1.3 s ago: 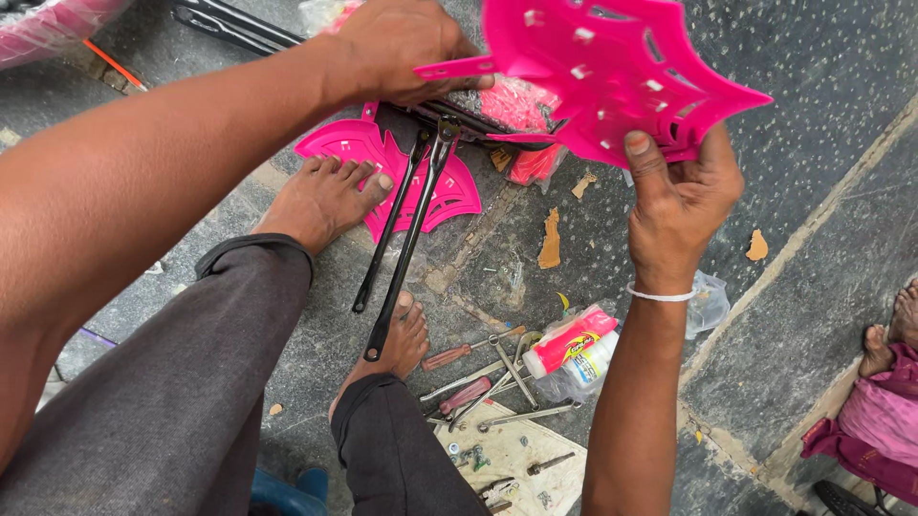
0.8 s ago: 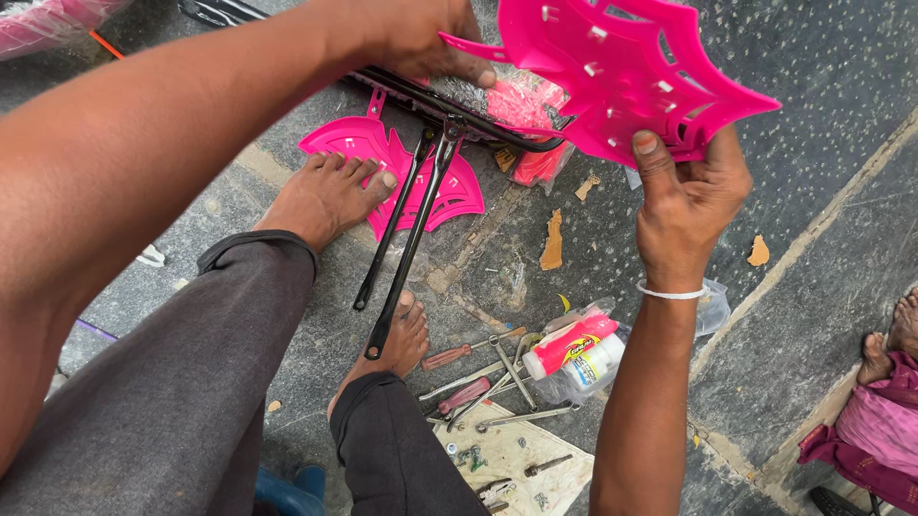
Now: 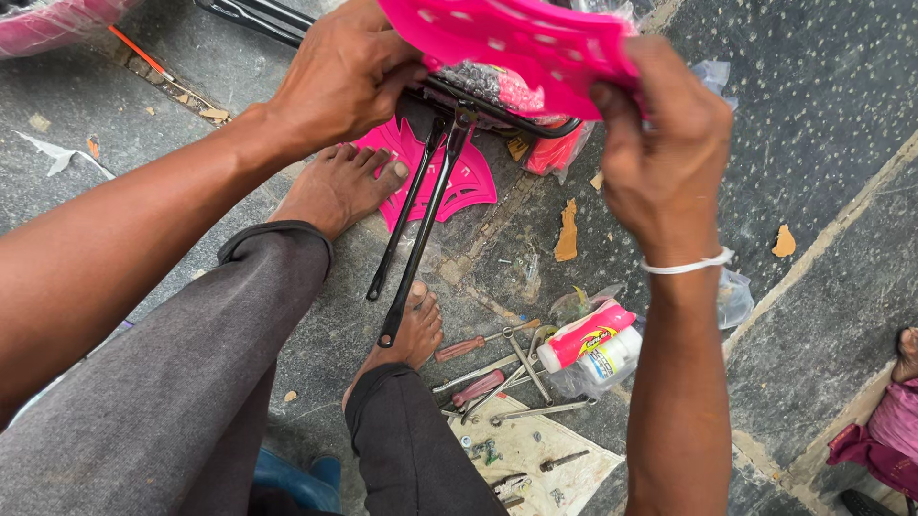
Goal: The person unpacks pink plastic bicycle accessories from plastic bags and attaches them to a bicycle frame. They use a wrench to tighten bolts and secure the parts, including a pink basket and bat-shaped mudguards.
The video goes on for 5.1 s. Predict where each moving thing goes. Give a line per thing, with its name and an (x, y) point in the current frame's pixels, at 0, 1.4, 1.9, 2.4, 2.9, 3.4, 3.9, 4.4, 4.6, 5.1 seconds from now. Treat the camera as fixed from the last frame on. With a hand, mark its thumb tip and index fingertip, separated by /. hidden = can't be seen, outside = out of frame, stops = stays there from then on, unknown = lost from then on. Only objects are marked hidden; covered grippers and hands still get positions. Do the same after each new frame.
pink bat-shaped guard: (516, 46) (499, 72) (483, 95) (461, 184) (460, 184) (434, 178) (424, 183) (414, 179) (405, 174) (488, 173)
black bicycle carrier rack with padded seat: (459, 97) (444, 92) (448, 98) (480, 87) (482, 93) (458, 55) (406, 58) (449, 76) (453, 78) (463, 84)
left hand: (422, 78)/(425, 58) (401, 81)/(400, 72) (391, 82)/(404, 76) (408, 129)/(418, 91) (402, 132)/(418, 85) (387, 124)/(403, 71) (365, 106)/(394, 78) (403, 101)/(411, 81) (402, 101)/(414, 85) (414, 86)/(417, 80)
right hand: (611, 86)/(613, 66) (564, 85)/(571, 52) (569, 151)/(555, 123) (528, 237)/(517, 200) (499, 272)/(502, 254) (446, 112)/(447, 98) (408, 85)/(420, 76) (424, 134)/(415, 103) (421, 140)/(409, 100) (419, 176)/(424, 142)

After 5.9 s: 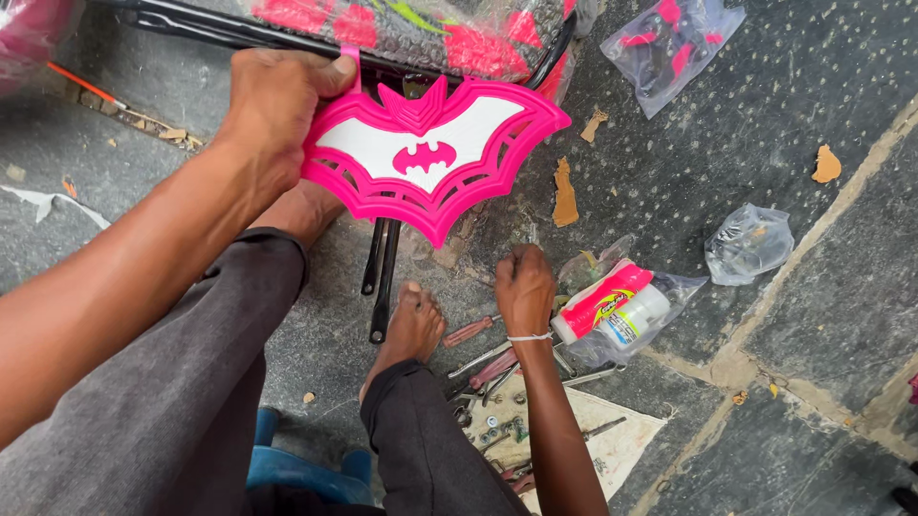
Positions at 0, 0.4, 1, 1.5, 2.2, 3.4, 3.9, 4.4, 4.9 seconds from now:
black bicycle carrier rack with padded seat: (409, 54) (414, 52) (422, 52) (435, 59) (438, 65) (446, 71) (436, 62) (444, 75) (439, 68)
left hand: (355, 56)/(351, 69) (354, 50)/(356, 59) (369, 61)/(363, 84) (376, 66)/(377, 75) (378, 69)/(377, 69) (385, 73)/(387, 75) (375, 68)/(369, 70) (382, 77)/(387, 77) (377, 66)/(374, 77)
right hand: (511, 253)/(515, 249) (434, 151)/(438, 130) (416, 127)/(418, 109) (404, 127)/(405, 110) (408, 115)/(407, 100) (394, 117)/(390, 102) (408, 118)/(402, 103) (411, 135)/(405, 122) (399, 136)/(392, 124)

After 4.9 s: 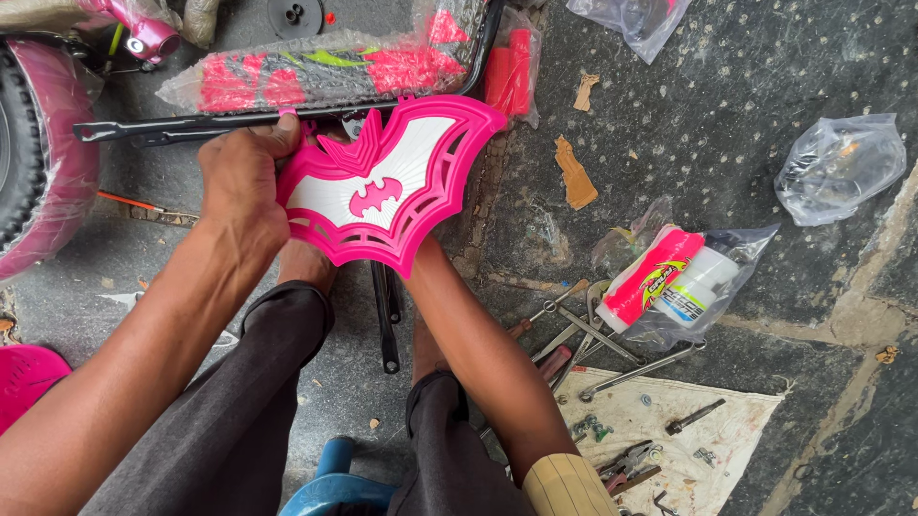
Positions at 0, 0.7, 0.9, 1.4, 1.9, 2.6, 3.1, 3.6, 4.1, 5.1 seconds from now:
pink bat-shaped guard: (377, 183) (380, 183) (382, 183) (379, 184) (372, 188) (373, 186) (381, 179) (372, 180) (374, 182) (352, 214)
black bicycle carrier rack with padded seat: (350, 93) (355, 95) (357, 93) (361, 97) (352, 99) (355, 96) (364, 87) (356, 90) (354, 91) (332, 80)
left hand: (290, 118)/(291, 129) (298, 118)/(305, 123) (301, 114)/(313, 129) (306, 119)/(314, 142) (301, 121)/(312, 132) (296, 115)/(305, 122) (305, 115)/(310, 136) (303, 119)/(309, 133) (299, 115)/(301, 140) (391, 193)/(375, 132)
right hand: (358, 167)/(352, 159) (350, 168)/(343, 161) (349, 167)/(342, 160) (355, 163)/(347, 157) (357, 150)/(349, 145) (360, 153)/(351, 149) (359, 164)/(350, 162) (330, 161)/(320, 160) (341, 161)/(332, 162) (548, 218)/(556, 200)

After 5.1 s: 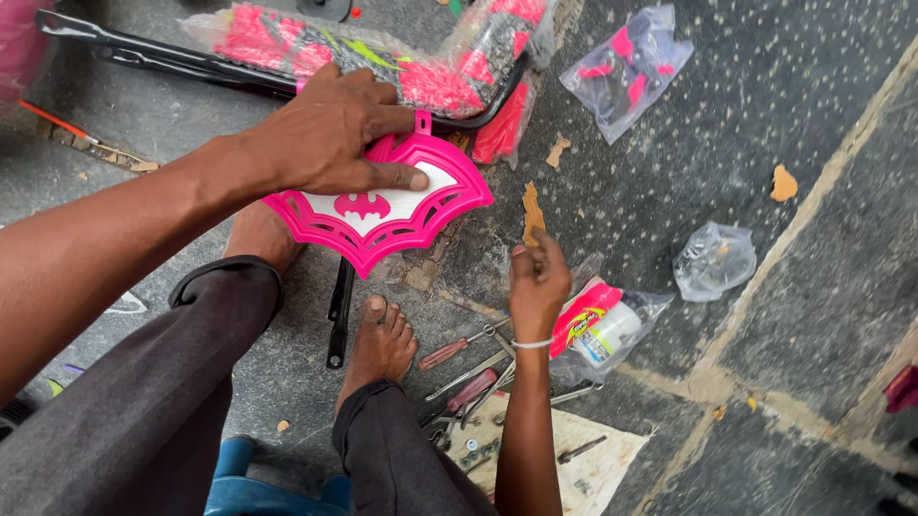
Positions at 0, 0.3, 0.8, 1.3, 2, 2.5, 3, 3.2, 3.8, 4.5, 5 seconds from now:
black bicycle carrier rack with padded seat: (387, 75) (371, 66) (364, 63) (421, 90) (419, 95) (421, 91) (406, 77) (401, 78) (395, 79) (389, 77) (397, 86)
left hand: (417, 192)/(404, 131) (401, 203)/(390, 144) (421, 141)/(385, 130) (439, 120)/(401, 137) (432, 127)/(412, 144) (434, 147)/(411, 144) (419, 122)/(391, 132) (418, 128)/(385, 122) (409, 136)/(387, 119) (405, 126)/(380, 116) (418, 121)/(412, 140)
right hand: (519, 246)/(526, 233) (448, 149)/(453, 136) (464, 114)/(458, 113) (436, 137)/(426, 119) (423, 127)/(417, 115) (411, 137)/(409, 126) (421, 142)/(407, 116) (426, 144)/(411, 116) (429, 151)/(410, 119) (430, 172)/(415, 124) (430, 176)/(418, 124)

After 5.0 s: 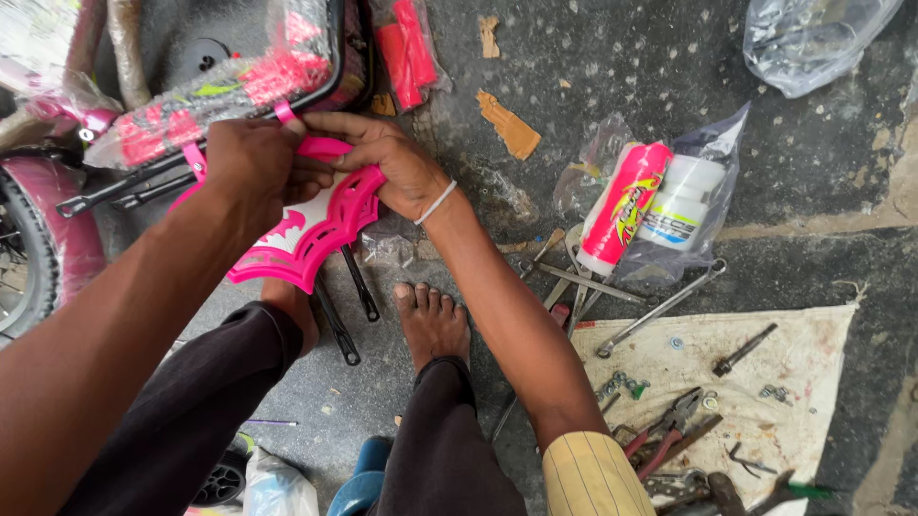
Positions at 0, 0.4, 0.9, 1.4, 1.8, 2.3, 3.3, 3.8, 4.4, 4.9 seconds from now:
left hand: (298, 116)/(312, 136) (302, 123)/(299, 144) (300, 122)/(289, 148) (306, 126)/(286, 148) (308, 126)/(295, 149) (307, 127)/(289, 149) stops
right hand: (342, 160)/(304, 118) (348, 118)/(314, 111) (491, 201)/(494, 188) (376, 147)/(369, 149) (333, 128)/(318, 115) (329, 125)/(307, 124) (332, 129)/(311, 119) (325, 127)/(306, 119) (320, 125)/(303, 124) (317, 117)/(298, 122)

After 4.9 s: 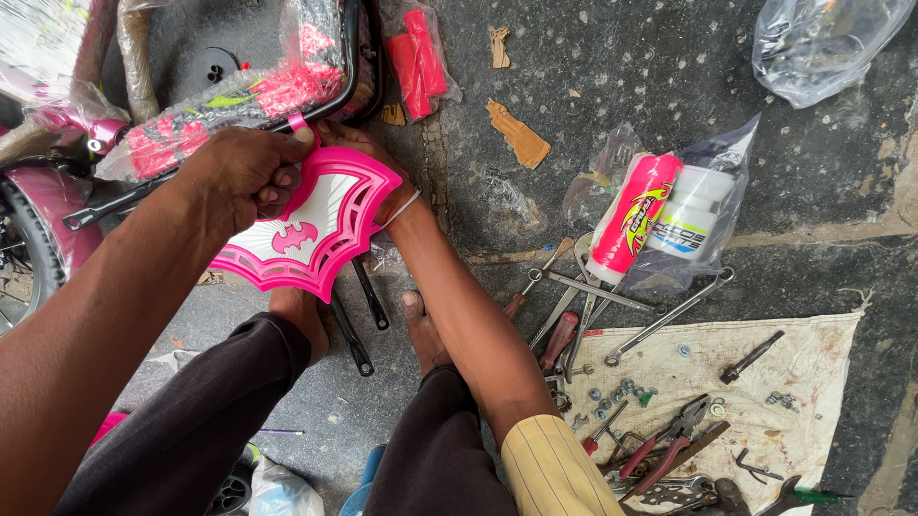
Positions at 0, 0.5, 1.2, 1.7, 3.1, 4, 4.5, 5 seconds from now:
pink bat-shaped guard: (303, 224) (304, 224) (305, 225) (315, 223) (312, 222) (313, 217) (310, 213) (337, 195)
black bicycle carrier rack with padded seat: (261, 109) (263, 109) (261, 110) (275, 112) (278, 104) (272, 99) (266, 108) (289, 110)
left hand: (311, 135)/(294, 160) (312, 135)/(296, 160) (317, 132)/(304, 166) (325, 133)/(312, 165) (327, 136)/(311, 175) (321, 131)/(304, 154) (127, 158)/(114, 147) (228, 167)/(195, 168)
right hand: (324, 125)/(306, 131) (331, 127)/(311, 130) (383, 103)/(341, 129) (393, 98)/(337, 133) (338, 134)/(322, 136) (350, 134)/(325, 132) (381, 164)/(356, 161) (510, 286)/(500, 298)

